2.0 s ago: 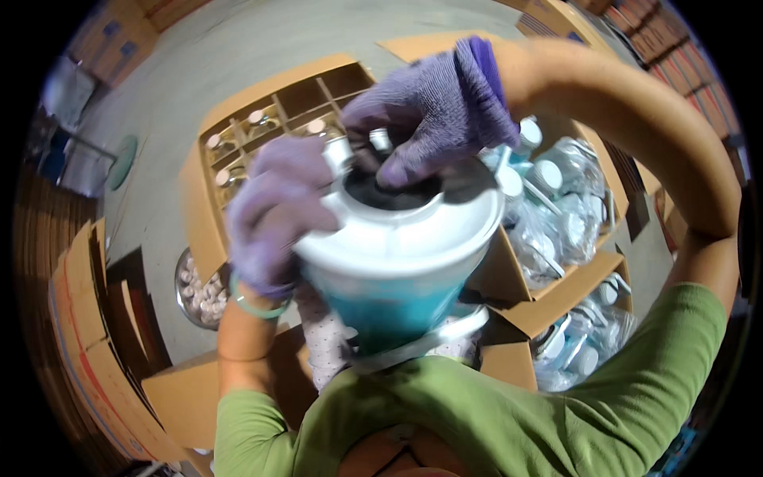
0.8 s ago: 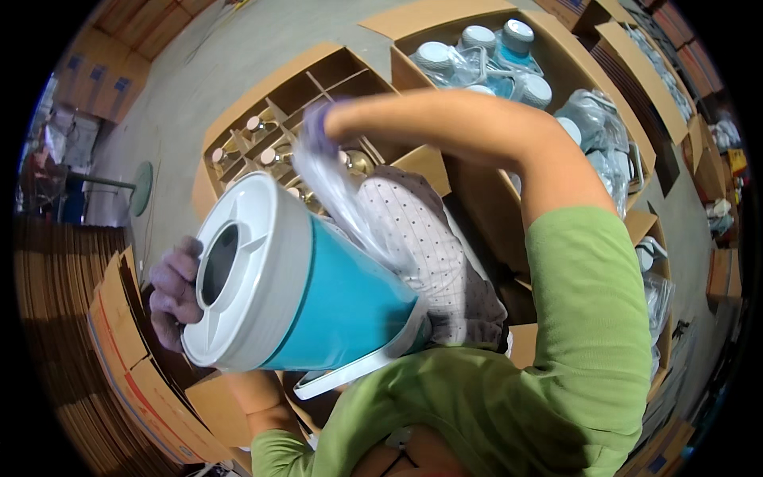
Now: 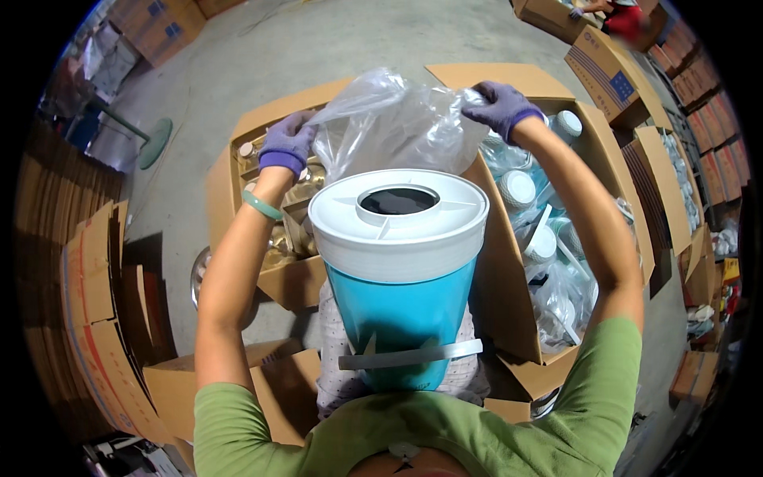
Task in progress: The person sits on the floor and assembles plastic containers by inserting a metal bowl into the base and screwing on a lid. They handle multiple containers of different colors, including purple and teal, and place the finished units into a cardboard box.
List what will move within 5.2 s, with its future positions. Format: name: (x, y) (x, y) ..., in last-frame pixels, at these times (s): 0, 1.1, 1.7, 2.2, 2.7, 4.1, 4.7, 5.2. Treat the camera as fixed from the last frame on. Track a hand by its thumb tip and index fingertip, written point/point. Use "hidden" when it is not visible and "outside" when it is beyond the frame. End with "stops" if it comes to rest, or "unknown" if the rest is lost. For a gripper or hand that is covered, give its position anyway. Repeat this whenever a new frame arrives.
teal thermos jug: (399, 286) (372, 258) (361, 249) (402, 260) (391, 261) (440, 265) (488, 263) (445, 256)
clear plastic bag: (393, 125) (340, 112) (469, 230) (493, 303) (459, 253) (477, 269) (575, 300) (447, 310)
left hand: (316, 124)/(319, 119) (326, 356)/(336, 336) (246, 253)/(260, 232) (346, 327)/(359, 276) (342, 293)/(348, 257) (377, 331)/(399, 290) (466, 398)/(492, 356) (398, 334)/(410, 308)
right hand: (453, 109)/(465, 82) (459, 342)/(451, 336) (461, 314)/(466, 304) outside (571, 402)/(575, 399) (554, 428)/(579, 425) (513, 430)/(536, 416) outside/(520, 468)

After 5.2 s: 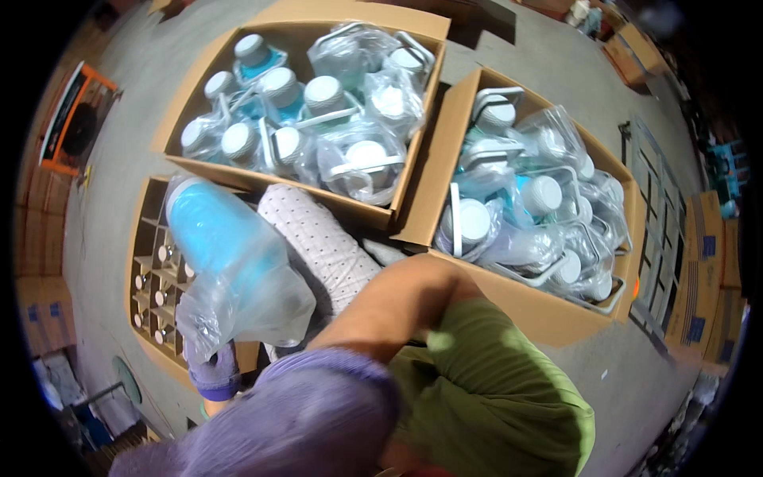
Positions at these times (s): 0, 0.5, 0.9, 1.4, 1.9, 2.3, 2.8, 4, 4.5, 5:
teal thermos jug: (227, 250) (224, 259) (191, 253) (287, 261) (593, 266) (527, 233) hidden hidden hidden hidden
clear plastic bag: (238, 286) (232, 299) (178, 280) (281, 288) (610, 270) (520, 256) hidden hidden hidden hidden
purple thermos jug: (531, 248) (531, 248) (531, 248) (549, 261) (629, 300) (667, 322) (606, 301) (89, 305) (123, 393) (120, 367)
clear plastic bag: (525, 248) (525, 248) (525, 248) (542, 260) (615, 298) (647, 316) (617, 279) (244, 297) (197, 433) (197, 433)
gray base cap with black center: hidden hidden hidden hidden hidden hidden hidden (175, 343) (179, 368) (177, 358)
left hand: (225, 335)/(207, 315) (189, 317)/(178, 294) (117, 298)/(115, 281) unknown
right hand: (199, 430)/(167, 395) (386, 280)/(377, 256) (544, 297)/(537, 253) (584, 246)/(580, 231) unknown

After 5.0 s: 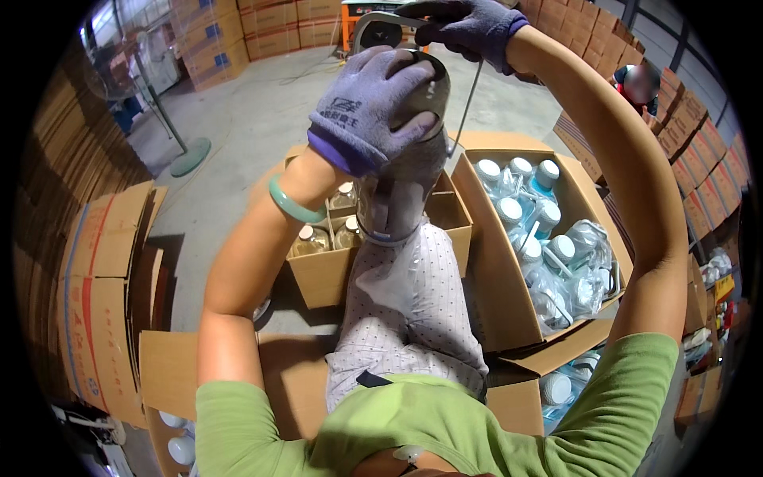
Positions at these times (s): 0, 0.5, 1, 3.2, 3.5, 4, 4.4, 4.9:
purple thermos jug: (403, 173) (378, 230) (404, 250) (430, 195) stops
gray base cap with black center: (387, 233) (391, 199) (394, 178) (440, 182) stops
silver vacuum flask liner: hidden hidden hidden (381, 174) (381, 174) (378, 186) (384, 135) (415, 94)
left hand: (423, 112)/(422, 59) (341, 182)/(356, 193) (361, 156)/(376, 165) (337, 330)/(336, 319) (337, 324)/(327, 313) (362, 196)/(373, 199) (360, 180)/(393, 185) (354, 108)/(389, 111)
right hand: (424, 39)/(401, 15) (437, 82)/(413, 60) (415, 246)/(395, 225) (464, 305)/(464, 301) (484, 305)/(485, 300) (387, 201)/(383, 177) (391, 156)/(396, 118) (454, 82)/(452, 76)

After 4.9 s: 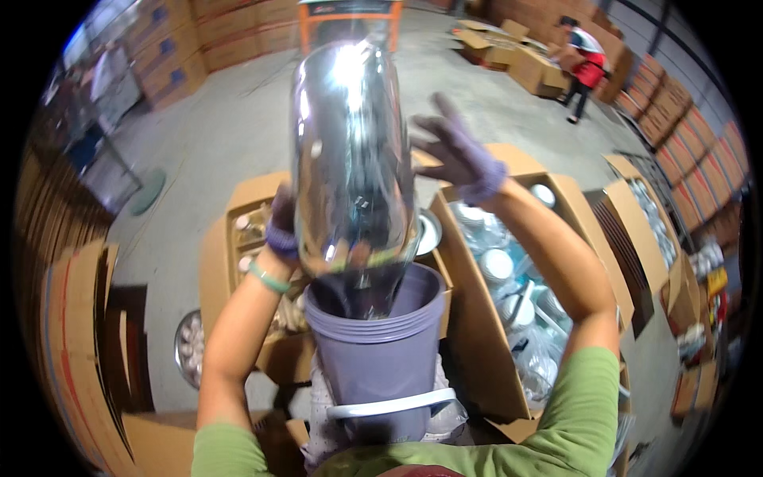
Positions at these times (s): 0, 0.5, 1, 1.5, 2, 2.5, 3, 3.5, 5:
gray base cap with black center: (426, 231) (426, 231) (418, 229) (392, 176) (405, 176) (380, 283) (397, 286) (377, 292) (367, 289)
silver vacuum flask liner: (354, 167) (370, 267) (387, 299) (387, 299) (387, 299) hidden hidden hidden hidden
left hand: (270, 185)/(327, 173) (264, 248)/(318, 239) (331, 238)/(338, 235) (371, 174)/(383, 183) (352, 210)/(358, 178) (335, 261)/(360, 248) (349, 285)/(359, 267) (315, 287)/(351, 264) (332, 271)/(349, 257)
right hand: (424, 131)/(420, 105) (404, 240)/(386, 222) (421, 244)/(421, 248) (415, 220)/(423, 186) (442, 182)/(431, 157) (432, 326)/(392, 292) (435, 259)/(404, 258) (432, 326)/(399, 276) (405, 334)/(390, 265)

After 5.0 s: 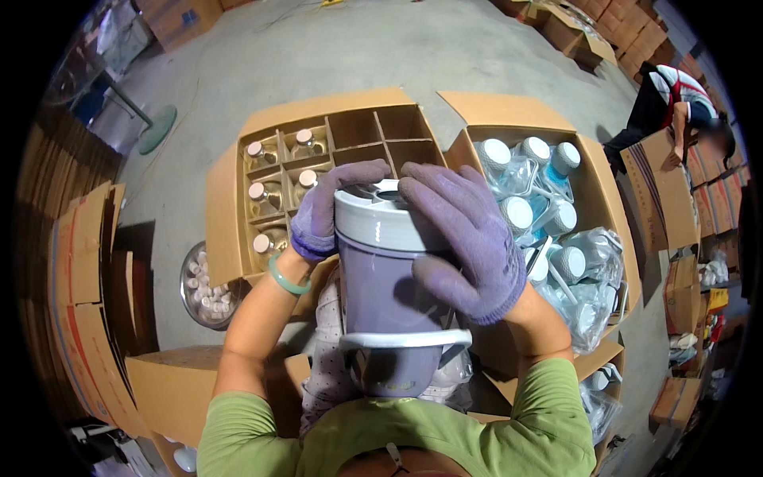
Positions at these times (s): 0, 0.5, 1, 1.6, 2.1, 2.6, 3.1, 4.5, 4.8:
purple thermos jug: (399, 298) (399, 298) (399, 298) (399, 298) (399, 298) (451, 346) (429, 402) (390, 331) (420, 304)
clear plastic bag: (451, 376) (451, 376) (451, 376) (451, 376) (451, 376) (451, 376) (451, 376) (483, 163) (444, 128)
gray base cap with black center: (391, 212) (438, 226) (423, 232) (426, 218) (410, 228) (488, 274) (469, 372) (390, 280) (443, 224)
left hand: (353, 190)/(373, 178) (392, 208)/(412, 196) (372, 171)/(413, 192) (366, 181)/(385, 161) (376, 203)/(402, 175) (457, 288)/(459, 274) (388, 393)/(397, 389) (273, 249)/(311, 259) (400, 136)/(386, 95)
right hand: (431, 266)/(424, 184) (510, 225)/(471, 223) (483, 232)/(450, 225) (487, 229)/(461, 190) (479, 221)/(444, 195) (450, 254)/(472, 217) (486, 381)/(437, 330) (540, 106)/(534, 104) (462, 92)/(455, 85)

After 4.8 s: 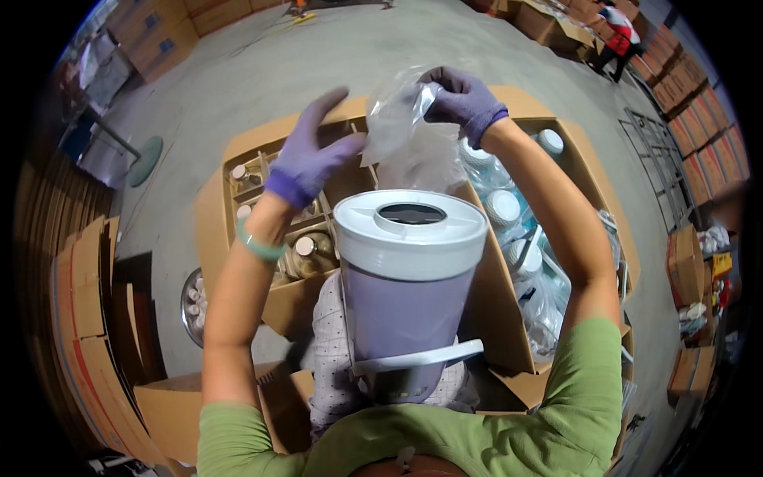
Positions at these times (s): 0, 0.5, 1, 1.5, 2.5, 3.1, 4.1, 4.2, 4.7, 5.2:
purple thermos jug: (403, 310) (403, 310) (403, 310) (398, 290) (436, 305) (472, 311) (640, 158) (641, 163) (638, 165) (611, 168)
clear plastic bag: (411, 131) (402, 144) (369, 176) (374, 194) (444, 251) (511, 300) (629, 157) (629, 164) (627, 169) (603, 171)
gray base cap with black center: (411, 227) (411, 227) (411, 227) (394, 186) hidden hidden (576, 179) (585, 183) (577, 186) hidden
left hand: (362, 145)/(346, 107) (372, 161)/(370, 150) (291, 199)/(293, 179) (304, 316)/(308, 299) (283, 280)/(316, 250) (343, 369)/(294, 270) (544, 180)/(545, 176) (548, 186)/(547, 177) (551, 145)/(545, 139) (543, 143)/(539, 139)
right hand: (423, 92)/(416, 87) (475, 160)/(447, 163) (451, 244)/(444, 227) (453, 328)/(449, 320) (459, 338)/(462, 324) (463, 437)/(521, 397) (702, 132)/(706, 133) (695, 138)/(700, 140) (693, 136)/(698, 142) (659, 140)/(665, 143)

